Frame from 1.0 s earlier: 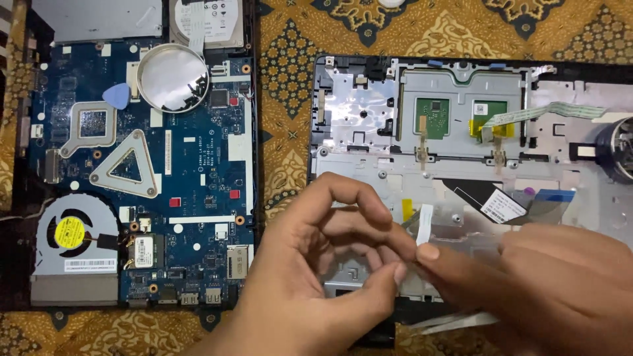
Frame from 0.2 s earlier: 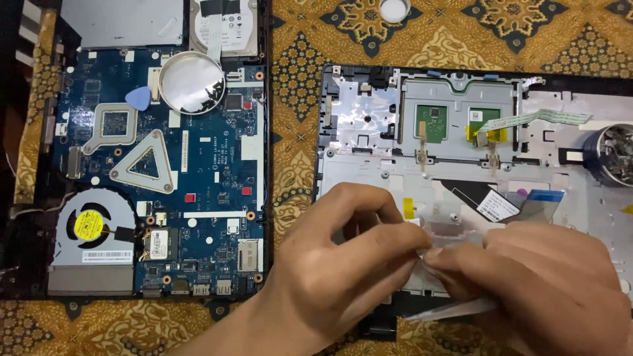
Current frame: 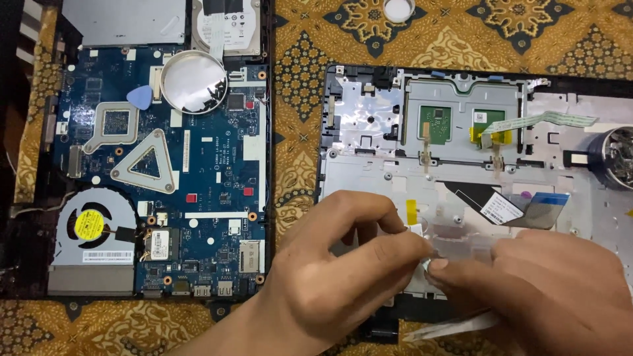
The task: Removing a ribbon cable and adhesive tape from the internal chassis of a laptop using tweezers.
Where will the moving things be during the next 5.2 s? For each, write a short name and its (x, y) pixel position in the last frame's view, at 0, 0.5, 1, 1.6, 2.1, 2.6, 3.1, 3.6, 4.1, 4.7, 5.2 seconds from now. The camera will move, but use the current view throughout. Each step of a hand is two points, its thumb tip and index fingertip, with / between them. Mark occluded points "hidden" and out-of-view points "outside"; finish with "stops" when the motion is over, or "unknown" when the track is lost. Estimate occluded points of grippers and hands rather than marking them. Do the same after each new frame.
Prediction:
metal tweezers: (455, 327) (458, 336) (452, 328) (452, 332) (468, 339) (490, 295) (502, 265) (491, 263) (492, 255) (495, 250) (495, 244)
short white ribbon cable: (423, 259) (424, 258) (437, 278) (425, 255) (435, 269) (435, 274) (417, 259) (405, 251) (403, 249) (402, 254) (398, 253)
left hand: (417, 257)/(424, 241) (419, 264)/(426, 245) (428, 274)/(436, 266) (454, 353)/(446, 275) (438, 332)/(440, 278) (407, 248)/(422, 269) (424, 256)/(426, 232) (428, 238)/(427, 246) (423, 234)/(426, 243) (424, 240)/(425, 246) (421, 231)/(424, 241)
right hand: (466, 296)/(440, 253) (449, 308)/(453, 290) (451, 303)/(449, 293) (455, 308)/(449, 295) (450, 297)/(458, 290) (433, 306)/(444, 275) (435, 270)/(430, 268) (434, 272)/(430, 264) (438, 273)/(429, 263) (437, 270)/(428, 272) (438, 271)/(426, 271)

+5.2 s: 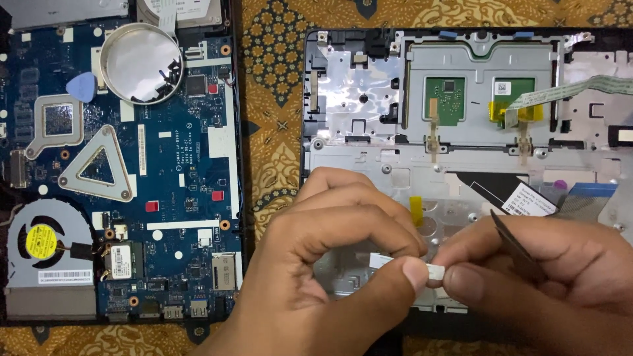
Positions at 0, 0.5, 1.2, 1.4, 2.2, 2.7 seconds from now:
metal tweezers: (516, 244) (487, 244) (559, 197) (609, 206) (527, 191) hidden
short white ribbon cable: (398, 264) (394, 265) (405, 274) (411, 279) (403, 289) (402, 292)
left hand: (422, 256)/(427, 263) (432, 268)/(428, 270) (447, 271)/(438, 268) (450, 279)/(438, 269) (452, 286)/(445, 287) (447, 288)/(446, 280)
right hand: (447, 277)/(433, 275) (431, 265)/(428, 271) (508, 207)/(483, 228) (535, 202)/(522, 215) (527, 218)/(517, 205) (503, 220)/(482, 187)

